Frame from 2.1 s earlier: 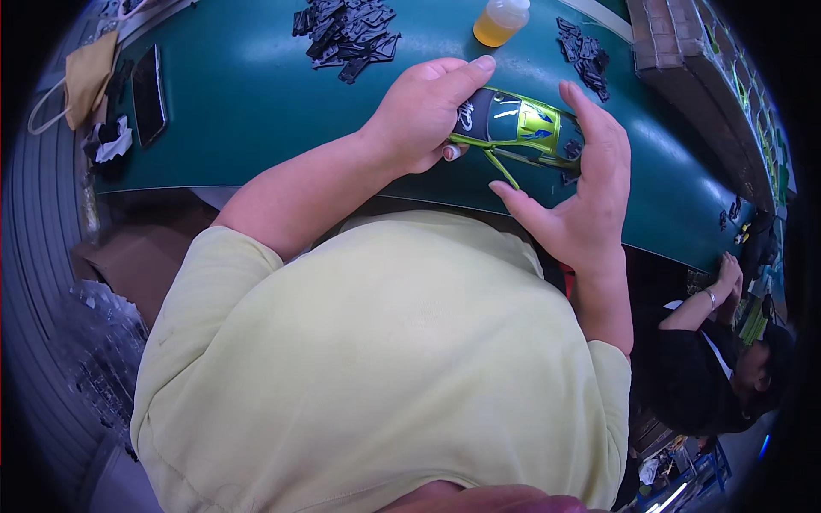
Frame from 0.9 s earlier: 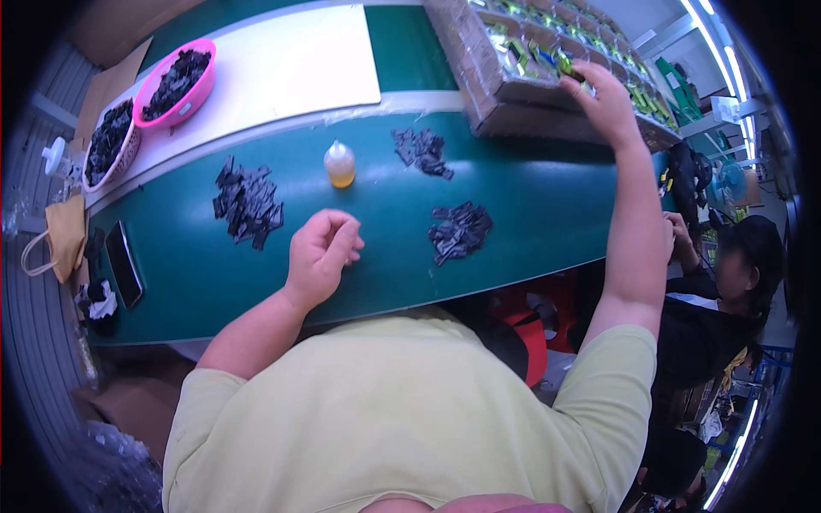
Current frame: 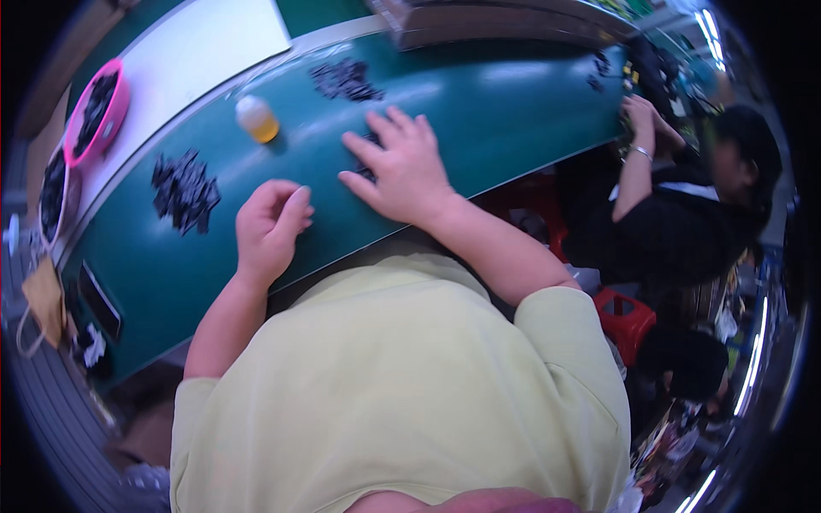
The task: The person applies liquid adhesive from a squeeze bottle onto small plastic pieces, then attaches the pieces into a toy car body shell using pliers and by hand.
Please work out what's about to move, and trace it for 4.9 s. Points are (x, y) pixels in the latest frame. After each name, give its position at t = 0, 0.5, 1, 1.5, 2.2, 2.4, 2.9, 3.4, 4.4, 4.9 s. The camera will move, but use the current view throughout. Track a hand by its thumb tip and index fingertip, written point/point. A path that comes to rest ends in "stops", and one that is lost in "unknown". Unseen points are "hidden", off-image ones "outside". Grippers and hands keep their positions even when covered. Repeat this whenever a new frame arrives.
small pile of black plastic pieces: (372, 156) (447, 128) (507, 110) (549, 101) (574, 108) (582, 110) (602, 117) (602, 117) (572, 108) (557, 111)
small pile of black plastic pieces: (344, 81) (344, 81) (344, 81) (354, 80) hidden hidden hidden (472, 92) (557, 72) (555, 70)
stacked cardboard trays of car shells: (500, 18) (500, 18) (500, 18) (500, 18) outside outside outside outside stops
left hand: (302, 192)/(305, 195) (309, 196)/(306, 200) (357, 159)/(350, 156) (380, 89)/(342, 49) (426, 115)/(407, 77) (416, 116)/(399, 77) (418, 109)/(405, 73) (486, 104)/(481, 72) (570, 59)/(567, 52) (445, 138)/(447, 145)
right hand: (353, 175)/(355, 135) (436, 134)/(432, 116) (500, 110)/(500, 96) (539, 105)/(538, 94) (510, 49)/(548, 42) (484, 35)/(549, 30) (483, 32)/(555, 31) (542, 41)/(553, 32) (554, 101)/(555, 94) (545, 105)/(556, 93)

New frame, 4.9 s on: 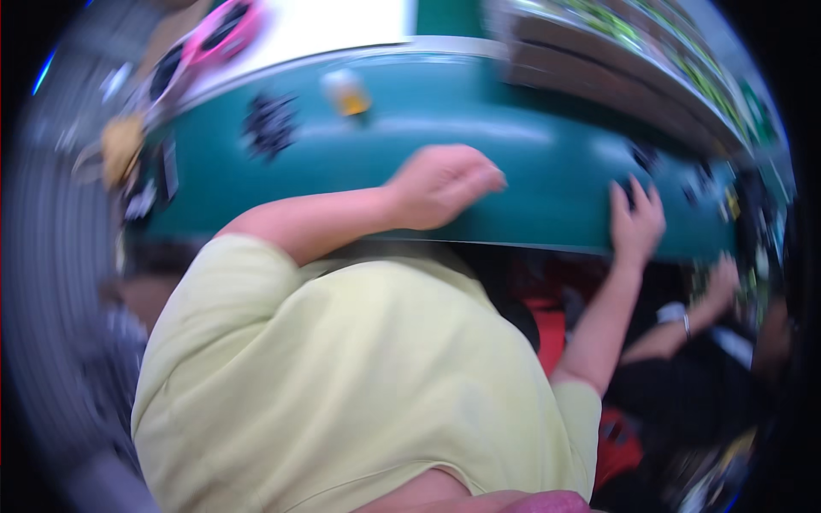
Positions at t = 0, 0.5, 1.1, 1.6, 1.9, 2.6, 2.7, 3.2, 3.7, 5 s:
squeeze bottle of amber glue: (346, 94) (346, 94) (355, 96) (370, 86) (370, 86) (369, 84) (368, 85) (390, 71) (474, 93) (458, 80)
handful of black plastic pieces: hidden hidden hidden hidden (247, 16) (216, 7) (215, 7) (261, 19) (399, 129) (368, 149)
large pile of black plastic pieces: (269, 124) (269, 124) (269, 124) (269, 124) (269, 124) (269, 124) (269, 124) (269, 124) (269, 124) (286, 136)
left hand: (489, 176)/(494, 185) (330, 188)/(327, 180) (295, 95)/(275, 69) (260, 32)/(250, 10) (254, 30)/(248, 10) (225, 12)/(218, 2) (225, 12)/(217, 3) outside (407, 139)/(413, 119) (306, 116)/(302, 90)
right hand: (622, 191)/(639, 182) (593, 162)/(598, 161) (365, 103)/(379, 80) (382, 91)/(393, 77) (380, 93)/(391, 78) (378, 94)/(389, 78) (378, 94)/(389, 79) (399, 63)/(409, 57) (490, 71)/(494, 69) (468, 67)/(478, 54)

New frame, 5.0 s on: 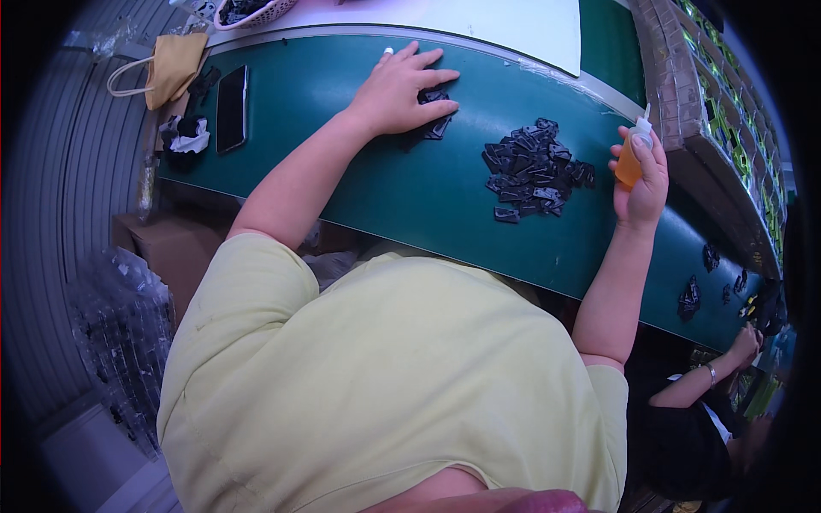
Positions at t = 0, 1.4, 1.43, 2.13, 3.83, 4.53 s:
squeeze bottle of amber glue: (634, 155) (637, 151) (635, 148) (618, 122) (604, 139) (604, 139)
large pile of black plastic pieces: (423, 115) (406, 103) stops
left hand: (448, 100)/(448, 66) (573, 165)/(571, 147) (574, 160)/(571, 142) (527, 117)/(533, 108) unknown
right hand: (636, 139)/(638, 121) (642, 143)/(645, 132) (641, 141)/(645, 131) (638, 113)/(616, 103) (580, 129)/(594, 121) (577, 129)/(591, 122)

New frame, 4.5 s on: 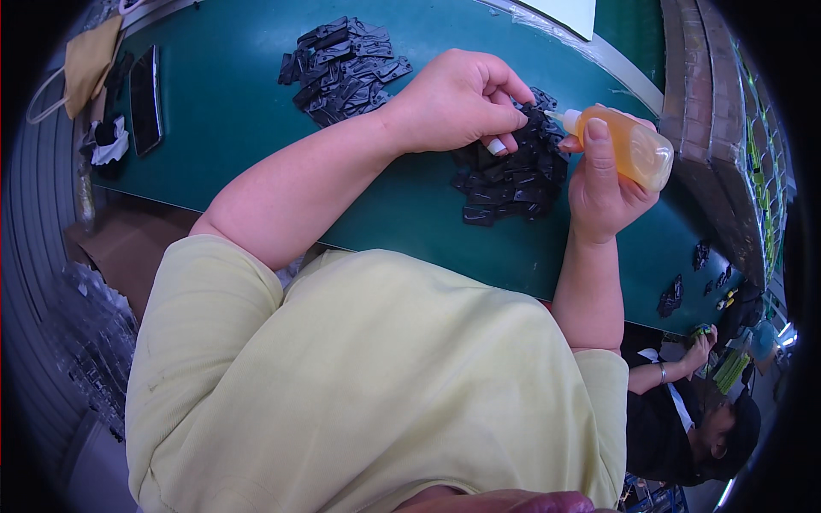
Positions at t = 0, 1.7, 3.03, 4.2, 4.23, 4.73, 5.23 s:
squeeze bottle of amber glue: (625, 146) (612, 139) (643, 127) (638, 156) (637, 156) (634, 152) (634, 150)
small black plastic piece: hidden hidden (387, 49) (531, 130) stops
right hand: (590, 125)/(611, 118) (587, 122)/(595, 112) (650, 115)/(637, 104) (620, 137)/(629, 122) (618, 137)/(627, 123) (612, 135)/(622, 123) (612, 133)/(621, 122)

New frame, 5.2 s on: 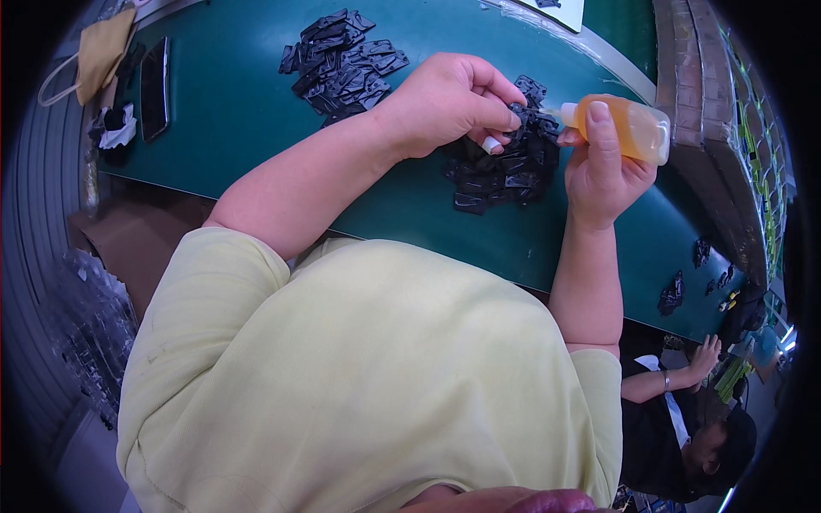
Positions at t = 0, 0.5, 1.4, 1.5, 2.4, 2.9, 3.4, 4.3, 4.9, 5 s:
squeeze bottle of amber glue: (622, 128) (612, 132) (650, 126) (655, 131) (658, 128) (634, 124) (623, 122) (631, 130) (615, 128) (613, 126)
small black plastic piece: (520, 114) (516, 116) (520, 108) (511, 71) outside stops
small black plastic piece: hidden hidden hidden hidden (540, 94) (537, 110) (533, 112) stops
left hand: (518, 117)/(518, 105) (517, 109)/(518, 100) (516, 99)/(519, 89) (511, 65)/(513, 56) (519, 85)/(517, 66) (520, 105)/(527, 89) (525, 112)/(528, 99) (521, 107)/(525, 96) unknown
right hand: (599, 113)/(608, 103) (592, 121)/(600, 106) (643, 118)/(632, 106) (656, 121)/(641, 109) (657, 114)/(651, 106) (619, 107)/(622, 99) (599, 106)/(612, 98) (615, 115)/(619, 109) (590, 115)/(599, 103) (587, 114)/(596, 103)

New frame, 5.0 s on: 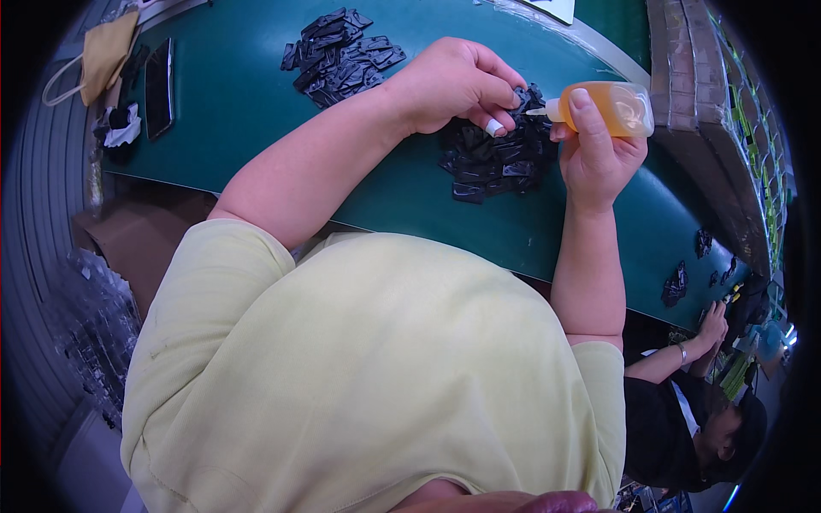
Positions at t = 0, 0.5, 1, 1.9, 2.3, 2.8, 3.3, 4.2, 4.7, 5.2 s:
squeeze bottle of amber glue: (605, 110) (658, 116) (651, 115) (636, 104) (629, 104) (619, 112) (614, 109) (605, 112) (597, 109) (643, 115)
small black plastic piece: (522, 100) (523, 69) outside stops
small black plastic piece: hidden hidden hidden hidden (528, 97) (519, 100) (522, 100) (518, 105) (517, 106) (488, 25)
left hand: (517, 97)/(519, 90) (518, 66)/(519, 57) outside/(512, 1) (489, 73)/(460, 58) (517, 101)/(516, 90) (511, 95)/(515, 87) (512, 97)/(516, 89) (515, 95)/(515, 90) (516, 96)/(516, 91) (482, 20)/(482, 13)
right hand: (579, 99)/(588, 89) (657, 102)/(648, 97) (649, 102)/(639, 95) (631, 91)/(626, 86) (620, 91)/(619, 86) (598, 97)/(604, 88) (590, 93)/(602, 86) (584, 102)/(589, 89) (571, 101)/(581, 88) (639, 102)/(630, 93)

